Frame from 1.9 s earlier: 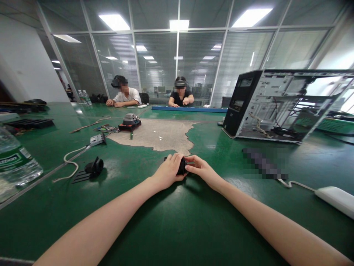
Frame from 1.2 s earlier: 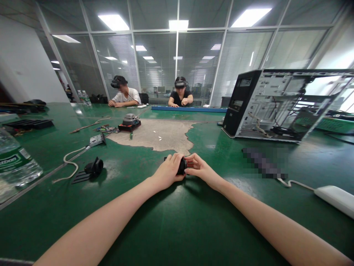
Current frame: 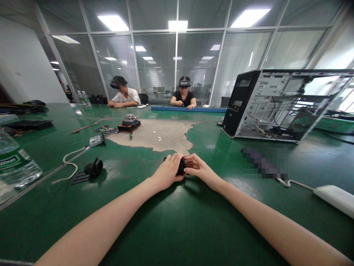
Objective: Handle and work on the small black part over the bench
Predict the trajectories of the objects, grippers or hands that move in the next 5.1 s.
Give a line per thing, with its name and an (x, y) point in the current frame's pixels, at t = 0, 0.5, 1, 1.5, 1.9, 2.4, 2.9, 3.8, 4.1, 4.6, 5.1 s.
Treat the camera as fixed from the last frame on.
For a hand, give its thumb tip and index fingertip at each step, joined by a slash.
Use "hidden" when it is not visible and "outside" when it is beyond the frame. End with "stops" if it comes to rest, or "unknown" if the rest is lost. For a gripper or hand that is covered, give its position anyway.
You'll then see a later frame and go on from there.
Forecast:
right hand: (185, 169)/(186, 162) (185, 169)/(185, 161) (185, 167)/(185, 159) (186, 167)/(185, 160) (186, 167)/(186, 162) (187, 167)/(186, 162) (186, 167)/(187, 162) (185, 168)/(186, 161) (191, 162)/(192, 156) (182, 168)/(183, 162) (184, 165)/(183, 160)

